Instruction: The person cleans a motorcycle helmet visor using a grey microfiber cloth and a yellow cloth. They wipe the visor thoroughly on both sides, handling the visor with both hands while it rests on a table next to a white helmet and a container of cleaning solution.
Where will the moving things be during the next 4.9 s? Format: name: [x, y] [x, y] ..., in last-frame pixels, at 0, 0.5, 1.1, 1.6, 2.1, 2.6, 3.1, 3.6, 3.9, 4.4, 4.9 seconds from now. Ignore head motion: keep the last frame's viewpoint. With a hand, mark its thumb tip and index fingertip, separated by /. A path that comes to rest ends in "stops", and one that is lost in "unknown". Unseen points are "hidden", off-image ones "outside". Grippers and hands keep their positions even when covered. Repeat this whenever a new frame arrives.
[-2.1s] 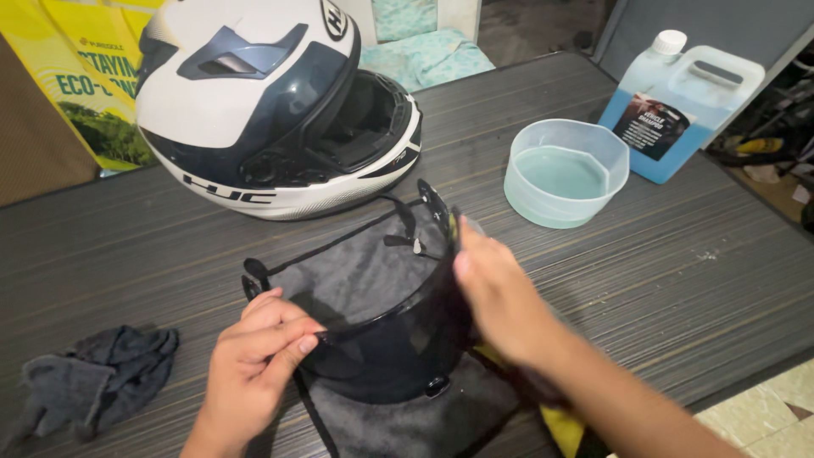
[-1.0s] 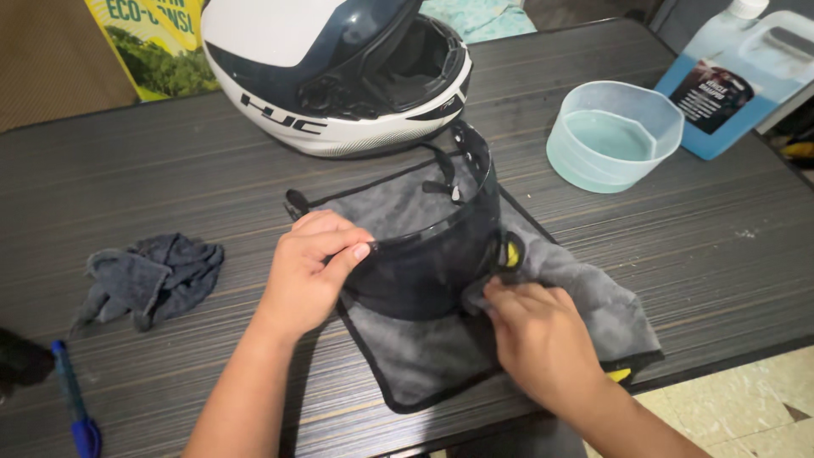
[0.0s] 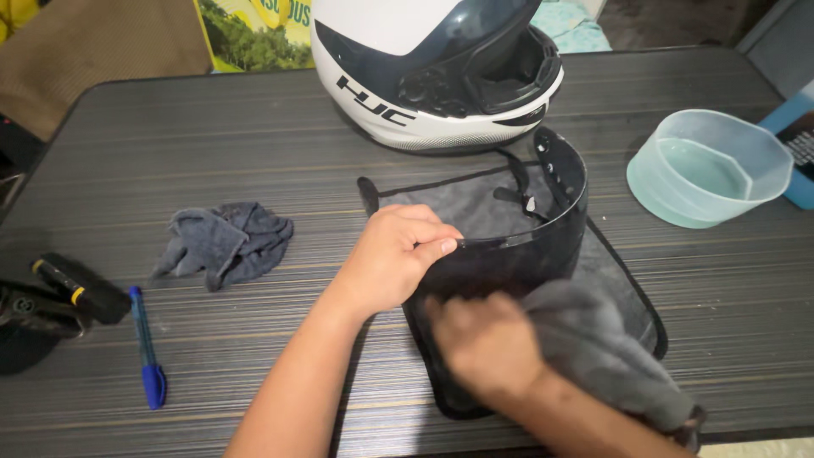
dark tinted helmet visor: [502, 267] [492, 261] [488, 267] [486, 264] [481, 269] [503, 268] [515, 283] [517, 279] stops
grey and yellow microfiber cloth: [591, 350] [605, 351] [597, 355] [595, 351] [634, 325] [662, 337] [692, 353] [710, 332] [697, 340] [674, 327] [702, 379]
left hand: [454, 247]/[459, 240] [454, 245]/[459, 236] [449, 245]/[454, 237] [449, 245]/[454, 240] [449, 244]/[452, 238] [441, 246]/[442, 238] [431, 250]/[432, 247] [428, 248]/[428, 246] [427, 252]/[429, 250] [429, 252]/[429, 250] [427, 244]/[430, 240]
right hand: [446, 332]/[431, 304] [467, 290]/[476, 304] [453, 316]/[441, 289] [465, 312]/[449, 282] [514, 293]/[499, 272] [541, 310]/[505, 290] [598, 258]/[586, 248] [619, 239]/[611, 231] [599, 254]/[583, 236] [595, 211]/[584, 192] [604, 317]/[581, 307]

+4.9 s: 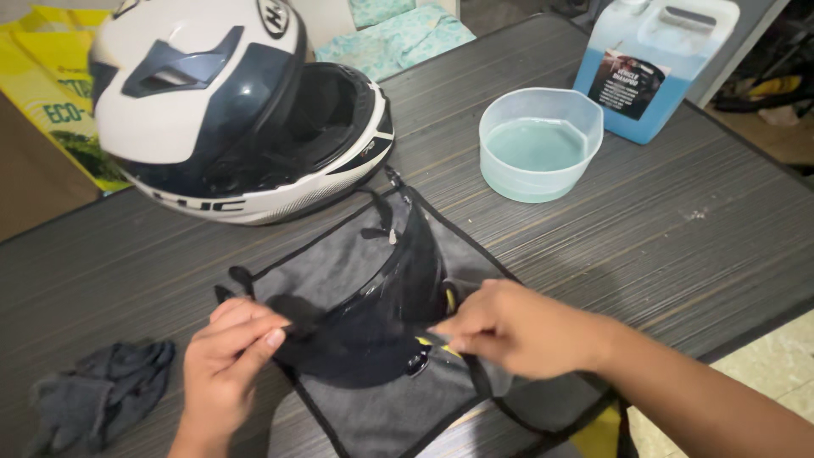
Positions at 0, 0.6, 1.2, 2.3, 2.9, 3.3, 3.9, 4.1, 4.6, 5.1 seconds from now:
dark tinted helmet visor: [366, 341] [232, 418] [232, 418] [232, 418] [314, 399] outside hidden hidden hidden outside
grey and yellow microfiber cloth: [541, 388] [508, 334] outside [127, 364] [109, 353] stops
grey and yellow microfiber cloth: [388, 394] [388, 394] [388, 394] [388, 394] [411, 373] [432, 370] [325, 240] [341, 309] [501, 387] outside
left hand: [279, 334]/[285, 327] outside/[434, 327] [82, 424]/[165, 347] [157, 297]/[112, 302] [363, 290]/[354, 263] [242, 283]/[251, 249] [174, 320]/[192, 309] [158, 365]/[177, 363] [228, 352]/[197, 361] [175, 362]/[148, 374]
right hand: [462, 346]/[443, 342] [571, 158]/[511, 156] [246, 439]/[219, 364] [506, 309]/[538, 273] [498, 277]/[497, 290] [549, 333]/[472, 281] [372, 245]/[353, 232] [320, 411]/[296, 354] [489, 134]/[394, 146] [677, 217]/[398, 178]

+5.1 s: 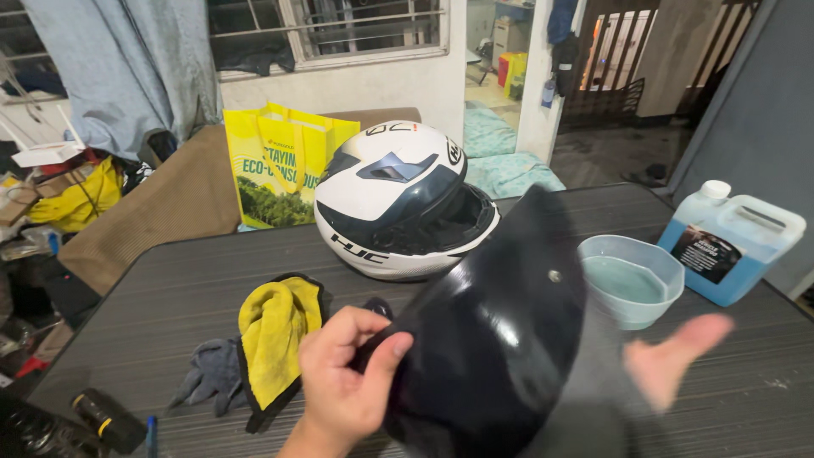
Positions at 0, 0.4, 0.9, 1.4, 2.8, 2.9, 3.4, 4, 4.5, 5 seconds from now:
dark tinted helmet visor: [490, 346] [465, 381] [412, 413] [427, 262] [388, 376] [378, 375] [351, 363] [408, 309] [412, 321] [432, 333]
grey and yellow microfiber cloth: [598, 388] [536, 283] [463, 294] [458, 311] [519, 349] [485, 331] [506, 266] [520, 270] [504, 251] [560, 365]
left hand: [406, 334]/[388, 337] [412, 341]/[390, 344] [412, 319]/[398, 329] [410, 303]/[410, 309] [442, 394]/[428, 217] [444, 389]/[428, 215] [436, 356]/[417, 227] [433, 376]/[371, 258] [397, 396]/[344, 253] [418, 398]/[342, 276]
right hand: [722, 317]/[563, 262] [570, 311]/[543, 278] [472, 323]/[459, 280] [429, 357]/[457, 311] [517, 238]/[521, 263] [514, 248]/[509, 260] [444, 345]/[442, 289] [525, 258]/[498, 226] [522, 263]/[491, 245] [530, 273]/[499, 266]

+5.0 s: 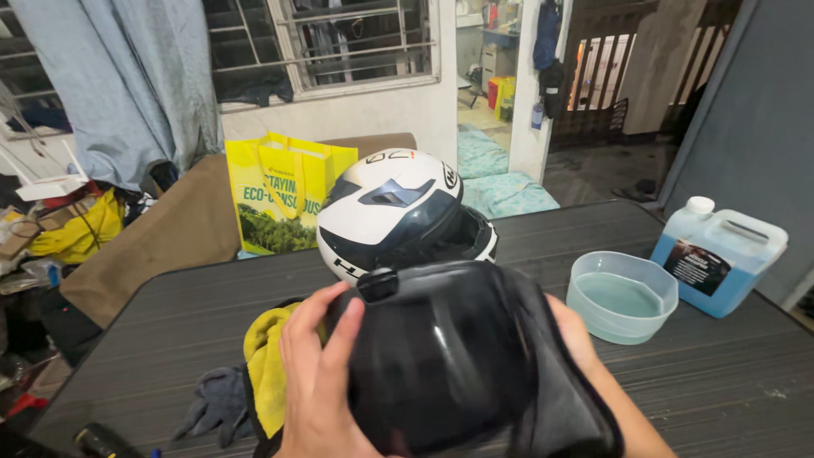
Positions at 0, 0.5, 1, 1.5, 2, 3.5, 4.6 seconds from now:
dark tinted helmet visor: [435, 356] [448, 353] [488, 328] [465, 328] [497, 345] [517, 330] [543, 291]
grey and yellow microfiber cloth: [560, 382] [602, 374] [602, 353] [520, 374] [399, 352] [493, 378] [502, 330]
left hand: [424, 418]/[349, 301] [424, 444]/[326, 281] [455, 392]/[438, 250] [408, 360]/[341, 262] [343, 443]/[338, 294] [319, 392]/[321, 386] [414, 384]/[389, 311]
right hand: [530, 290]/[500, 284] [570, 290]/[548, 292] [599, 276]/[583, 276] [558, 333]/[537, 306] [442, 368]/[442, 332] [409, 310]/[440, 310] [429, 337]/[426, 293]

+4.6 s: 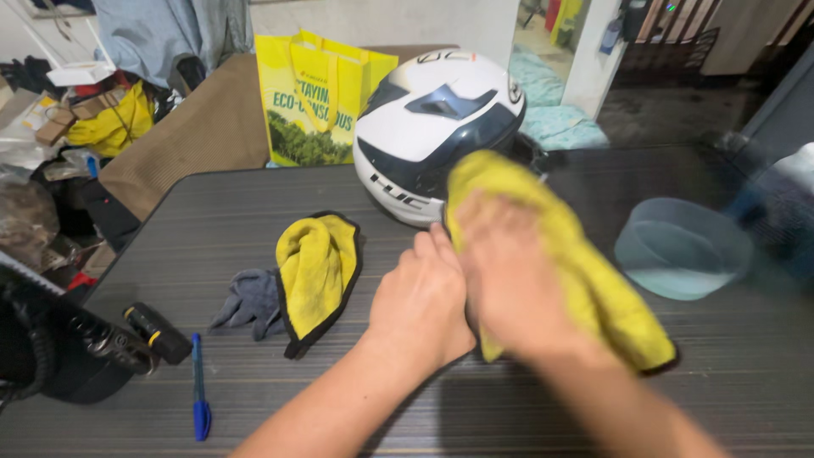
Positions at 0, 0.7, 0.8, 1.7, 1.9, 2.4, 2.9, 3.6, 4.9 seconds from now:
dark tinted helmet visor: [610, 223] [538, 212] [635, 191] [649, 205] [649, 196] [613, 223] [505, 242] [486, 305] [505, 286]
grey and yellow microfiber cloth: [553, 261] [686, 216] [577, 239] [567, 229] [573, 229] [532, 260] [621, 228] [590, 230] [573, 242]
left hand: [445, 304]/[427, 227] [435, 313]/[426, 207] [442, 303]/[433, 203] [427, 314]/[411, 210] [423, 304]/[414, 212] [415, 343]/[395, 240] [412, 402]/[359, 279] [453, 308]/[482, 245] [452, 341]/[480, 265]
right hand: [468, 258]/[471, 211] [555, 203]/[584, 150] [484, 257]/[489, 209] [503, 242]/[506, 197] [471, 262]/[470, 246] [458, 298]/[457, 237] [576, 247]/[538, 202] [576, 259]/[530, 203] [559, 266]/[538, 241]

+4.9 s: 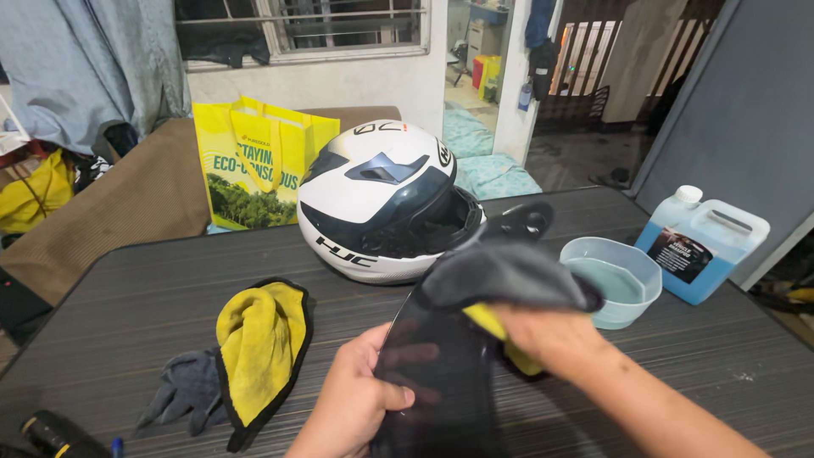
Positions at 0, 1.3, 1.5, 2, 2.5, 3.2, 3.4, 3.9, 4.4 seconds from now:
dark tinted helmet visor: [452, 337] [443, 348] [420, 351] [407, 339] [402, 343] [414, 363] [417, 358] [419, 418] [418, 378]
grey and yellow microfiber cloth: [509, 286] [536, 330] [545, 346] [534, 352] [531, 355] [535, 354] [545, 337] [459, 350] [483, 328]
left hand: [405, 401]/[427, 318] [402, 440]/[424, 357] [374, 427]/[400, 345] [363, 399]/[400, 329] [360, 392]/[400, 333] [364, 417]/[405, 345] [374, 406]/[409, 350] [412, 402]/[433, 347] [405, 408]/[426, 344]
right hand: [500, 310]/[478, 288] [549, 269]/[537, 254] [557, 298]/[540, 280] [547, 288]/[539, 262] [547, 304]/[532, 287] [535, 307]/[517, 289] [575, 263]/[572, 264] [452, 346]/[453, 325] [450, 325]/[442, 282]

